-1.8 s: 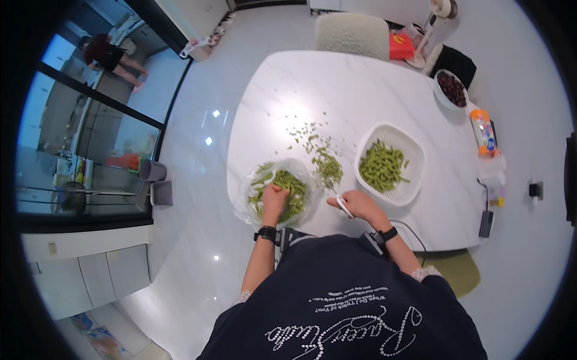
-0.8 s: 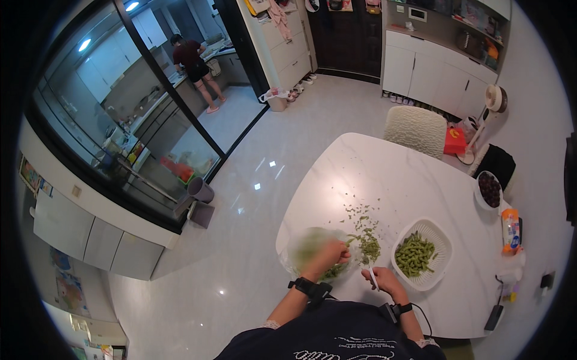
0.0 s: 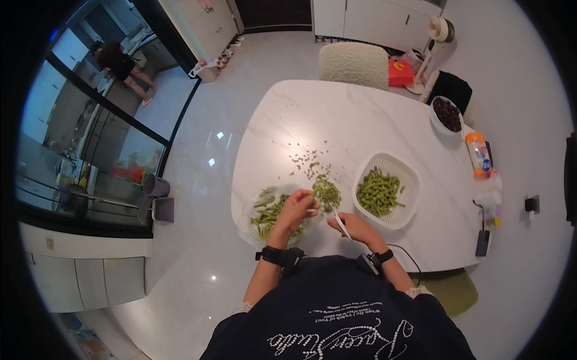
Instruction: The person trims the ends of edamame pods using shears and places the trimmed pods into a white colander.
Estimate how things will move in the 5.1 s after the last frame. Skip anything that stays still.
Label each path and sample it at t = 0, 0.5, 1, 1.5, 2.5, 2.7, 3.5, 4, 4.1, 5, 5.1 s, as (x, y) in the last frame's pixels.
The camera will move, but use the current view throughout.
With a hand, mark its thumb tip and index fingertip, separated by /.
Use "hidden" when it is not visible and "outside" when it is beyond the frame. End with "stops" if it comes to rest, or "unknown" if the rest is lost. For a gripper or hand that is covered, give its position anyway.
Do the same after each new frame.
white-handled kitchen shears: (338, 219) (338, 216) (339, 216) (341, 218) (346, 222) (350, 227) (364, 229) (346, 217) (345, 215) (342, 217) (341, 217)
green edamame pod: (316, 198) (321, 202) (321, 203) (319, 202) (318, 198) (346, 190) hidden hidden hidden hidden hidden
left hand: (313, 198)/(313, 196) (317, 201)/(319, 198) (316, 201)/(318, 198) (316, 201)/(315, 199) (318, 198)/(316, 197) (346, 194)/(347, 193) (325, 205)/(324, 202) (328, 198)/(326, 199) (327, 197)/(326, 199) (319, 195)/(319, 196) (319, 197)/(319, 198)
right hand: (330, 221)/(338, 227) (331, 218)/(340, 227) (331, 217)/(337, 228) (333, 216)/(343, 232) (336, 217)/(350, 233) (342, 227)/(358, 243) (355, 230)/(363, 241) (336, 218)/(347, 227) stops

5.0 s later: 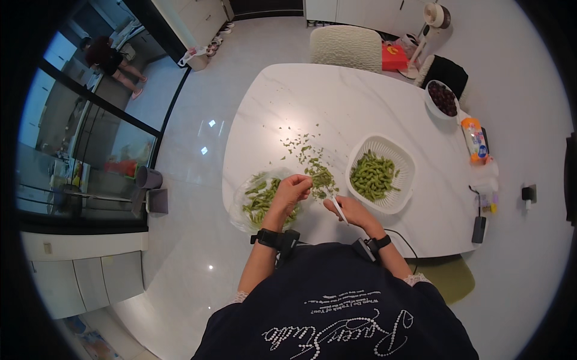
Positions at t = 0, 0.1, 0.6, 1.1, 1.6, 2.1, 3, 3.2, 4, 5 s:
green edamame pod: hidden hidden hidden hidden hidden hidden hidden hidden (270, 191) (306, 180)
left hand: (310, 180)/(311, 180) (311, 181)/(311, 182) (311, 182)/(310, 184) (311, 187)/(310, 188) (303, 177)/(305, 173) (311, 182)/(312, 181) (324, 163)/(329, 160) (280, 171)/(285, 171) (274, 194)/(273, 193) (304, 182)/(304, 177)
right hand: (325, 203)/(337, 213) (324, 203)/(335, 213) (322, 205)/(334, 216) (323, 207)/(340, 223) (324, 206)/(340, 216) (323, 205)/(336, 217) (326, 210)/(345, 224) (325, 208)/(343, 219) (320, 208)/(338, 219) (321, 208)/(338, 216)

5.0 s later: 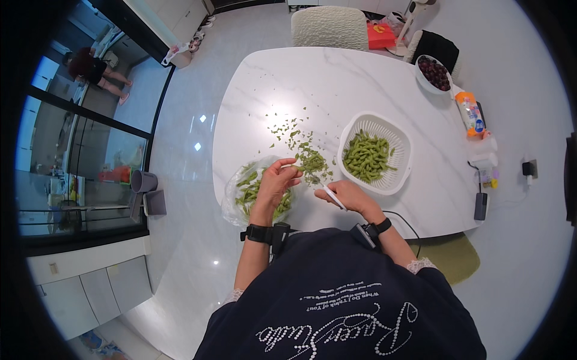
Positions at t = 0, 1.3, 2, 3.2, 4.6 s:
left hand: (296, 169)/(296, 163) (297, 172)/(296, 171) (273, 157)/(278, 148) (295, 172)/(295, 171) (306, 176)/(308, 175)

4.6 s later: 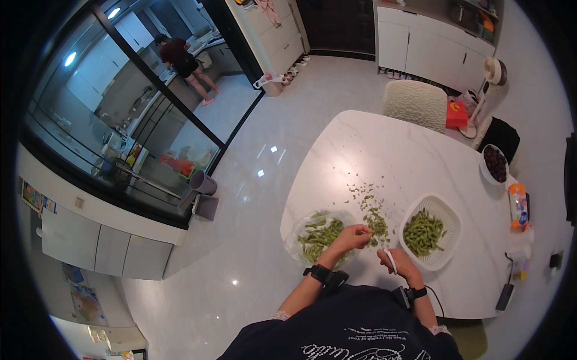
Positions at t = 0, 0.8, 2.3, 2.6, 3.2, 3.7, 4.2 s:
green edamame pod: hidden hidden hidden (325, 233) (340, 231) (350, 227) (369, 230)
left hand: (370, 236)/(371, 235) (369, 225)/(367, 223) (321, 236)/(321, 232) (328, 237)/(325, 232) (335, 232)/(336, 228) (343, 224)/(343, 222) (364, 227)/(365, 226)

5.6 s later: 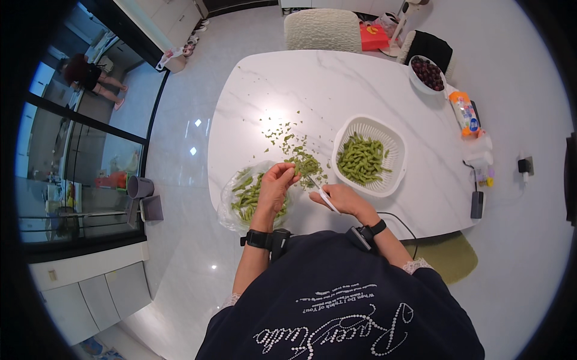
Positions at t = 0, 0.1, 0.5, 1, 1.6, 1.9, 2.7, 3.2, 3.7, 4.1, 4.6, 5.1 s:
white-handled kitchen shears: (322, 193) (322, 193) (328, 195) (342, 204) (340, 208) (338, 200) (322, 194) (324, 192) (326, 195) stops
green edamame pod: (297, 169) (299, 170) (306, 178) hidden hidden hidden hidden hidden hidden hidden hidden hidden
green edamame pod: hidden hidden hidden hidden (288, 164) (288, 164) (301, 177) (299, 170) (305, 178) (326, 162) hidden hidden
left hand: (292, 169)/(292, 166) (293, 170)/(293, 167) (302, 172)/(299, 172) (345, 155)/(352, 153) (288, 167)/(281, 169) (289, 167)/(286, 168) (298, 179)/(298, 178) (293, 170)/(293, 169) (301, 175)/(302, 176) (319, 164)/(321, 162) (252, 183)/(257, 179) (272, 190)/(270, 186)
right hand: (312, 197)/(328, 201) (312, 197)/(328, 202) (317, 197)/(334, 206) (332, 203)/(352, 219) (331, 209)/(349, 221) (328, 203)/(348, 214) (312, 196)/(330, 206) (314, 196)/(330, 203) (317, 195)/(334, 210) (318, 202)/(343, 214) (317, 199)/(339, 208) (317, 202)/(336, 209)

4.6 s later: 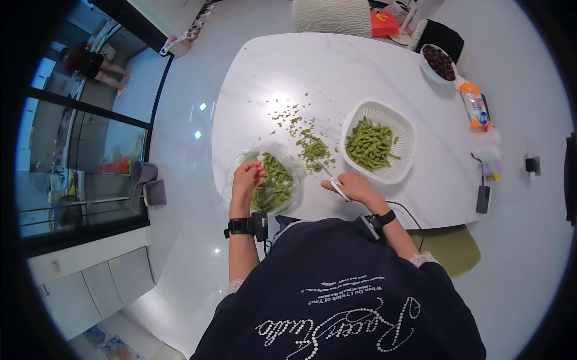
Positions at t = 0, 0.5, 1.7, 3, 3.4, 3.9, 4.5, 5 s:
green edamame pod: hidden (273, 167) (307, 163) (309, 158) (309, 164) hidden hidden hidden
left hand: (257, 166)/(262, 162) (277, 174)/(275, 170) (304, 161)/(304, 161) (306, 155)/(306, 158) (305, 159)/(304, 162) (326, 143)/(329, 139) (267, 176)/(261, 170) (267, 173)/(262, 169)
right hand: (324, 184)/(345, 194) (323, 187)/(343, 195) (317, 184)/(333, 189) (320, 182)/(336, 189) (322, 184)/(341, 194) (323, 187)/(346, 198) stops

